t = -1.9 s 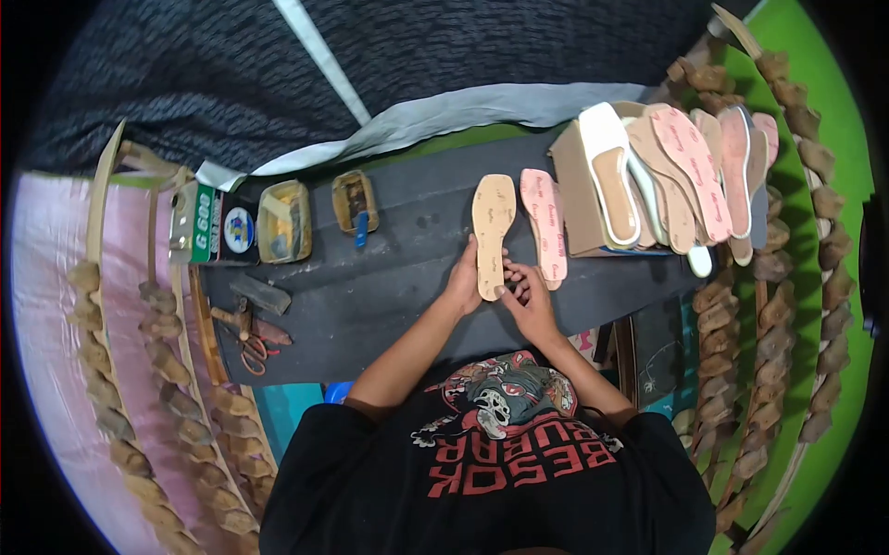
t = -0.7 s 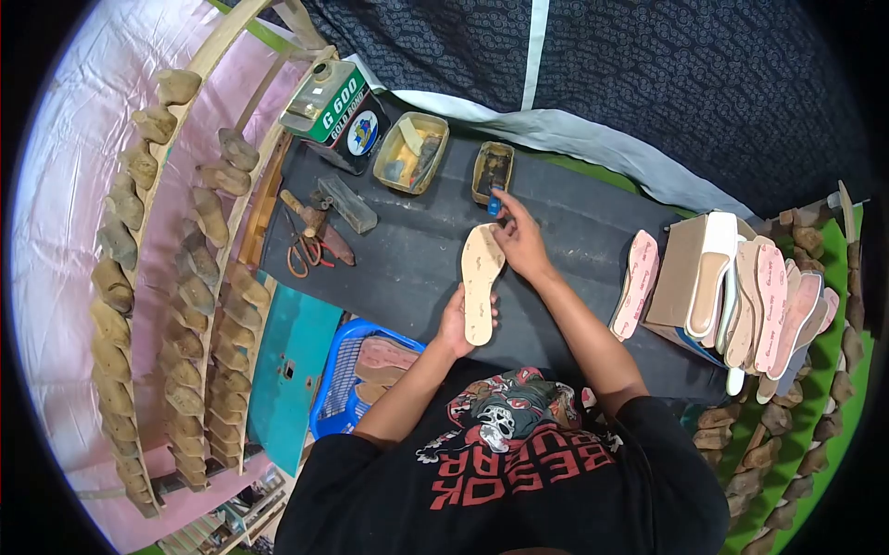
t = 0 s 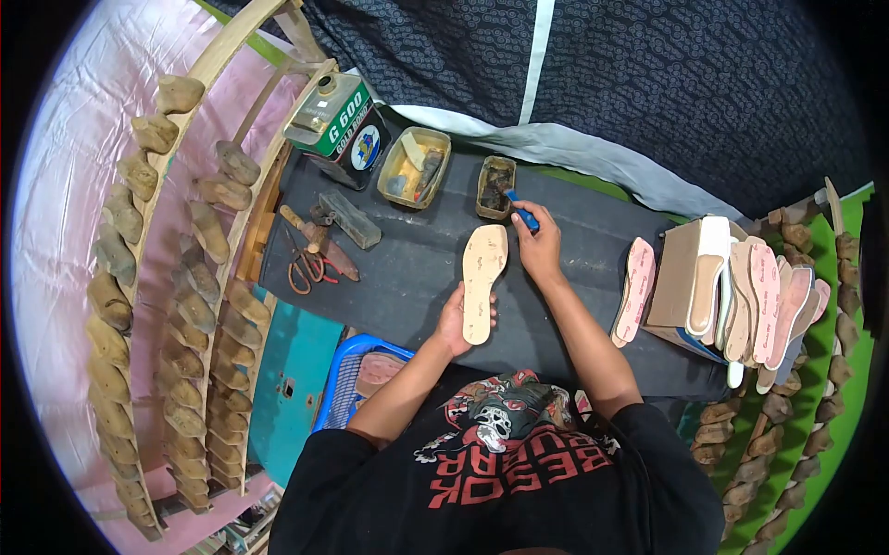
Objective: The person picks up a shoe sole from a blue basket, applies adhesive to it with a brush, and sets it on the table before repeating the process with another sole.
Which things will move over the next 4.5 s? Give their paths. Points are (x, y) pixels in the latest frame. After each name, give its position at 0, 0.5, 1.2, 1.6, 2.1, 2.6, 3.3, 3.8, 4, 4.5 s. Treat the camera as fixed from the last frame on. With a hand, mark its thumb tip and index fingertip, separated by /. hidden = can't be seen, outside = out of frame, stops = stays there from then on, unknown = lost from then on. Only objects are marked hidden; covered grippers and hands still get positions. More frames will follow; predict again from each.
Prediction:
tan shoe insole: (479, 282) (481, 275) (480, 272) (503, 282) (541, 285) (547, 287) (555, 287) (557, 276) stops
blue-handled glue brush: (520, 210) (526, 211) (533, 204) (568, 227) (606, 248) (614, 252) (616, 248) (625, 254) (597, 285) (601, 283)
left hand: (462, 280)/(490, 284) (466, 278)/(491, 277) (464, 272)/(491, 270) (485, 280)/(512, 288) (521, 277)/(544, 289) (529, 278)/(552, 293) (537, 281)/(560, 294) (539, 271)/(564, 286) stops
right hand: (518, 216)/(519, 205) (528, 216)/(530, 207) (545, 208)/(543, 204) (582, 225)/(579, 225) (615, 250)/(618, 248) (622, 257)/(627, 252) (617, 252)/(623, 246) (623, 260)/(630, 253) (597, 291)/(605, 282) (603, 287)/(610, 281)

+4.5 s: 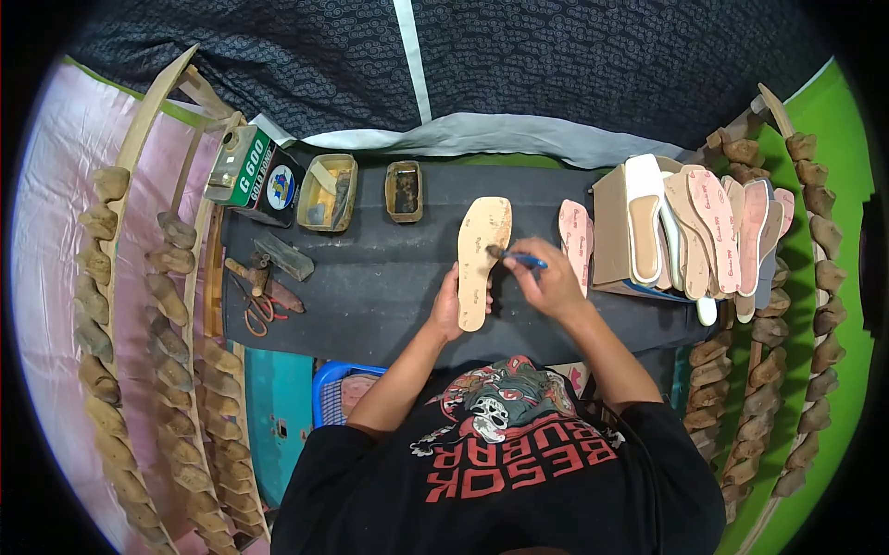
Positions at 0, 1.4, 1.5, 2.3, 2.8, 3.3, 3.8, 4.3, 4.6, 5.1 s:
tan shoe insole: (476, 262) (492, 270) (495, 271) (490, 266) (498, 270) (500, 272) (502, 274) (465, 270) (425, 278) (406, 286)
blue-handled glue brush: (515, 257) (535, 235) (549, 219) (525, 254) (526, 246) (533, 239) (536, 237) (478, 221) (421, 192) (406, 192)
left hand: (454, 262)/(487, 268) (470, 269)/(498, 282) (472, 269)/(500, 282) (468, 265)/(499, 277) (478, 268)/(506, 281) (478, 268)/(507, 281) (482, 270)/(509, 282) (447, 269)/(479, 280) (407, 282)/(437, 287) (391, 289)/(418, 290)
right hand: (511, 261)/(517, 253) (528, 240)/(534, 230) (539, 223)/(546, 216) (521, 259)/(525, 250) (519, 253)/(525, 239) (526, 246)/(534, 233) (527, 240)/(534, 228) (473, 228)/(478, 214) (420, 199)/(421, 189) (403, 198)/(411, 196)

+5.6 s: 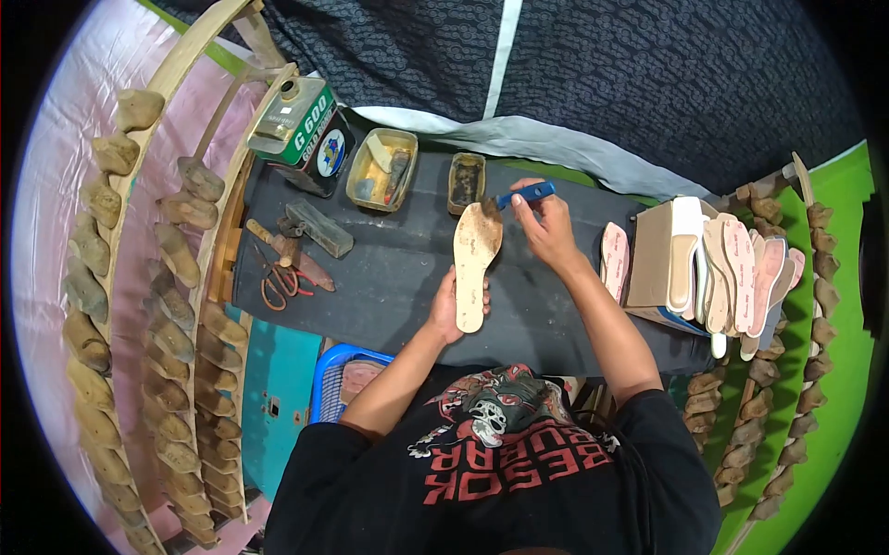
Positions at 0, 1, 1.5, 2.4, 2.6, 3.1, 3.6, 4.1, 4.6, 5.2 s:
tan shoe insole: (472, 265) (541, 279) (535, 278) (540, 269) stops
blue-handled glue brush: (518, 196) (583, 242) (567, 247) (597, 231) (569, 263) (570, 271) (583, 273) (588, 285) (597, 284) (585, 288)
left hand: (454, 265)/(483, 269) (526, 275)/(548, 291) (518, 274)/(541, 289) (525, 262)/(547, 281) (521, 262)/(543, 279) (518, 264)/(541, 281) (526, 266)/(549, 285) (529, 265)/(553, 280) (532, 266)/(556, 281) (524, 268)/(551, 283)
right hand: (514, 199)/(514, 191) (582, 248)/(584, 240) (572, 248)/(570, 239) (596, 237)/(595, 229) (568, 268)/(570, 258) (569, 277)/(571, 267) (583, 280)/(586, 269) (586, 293)/(590, 281) (595, 290)/(598, 279) (580, 296)/(587, 281)

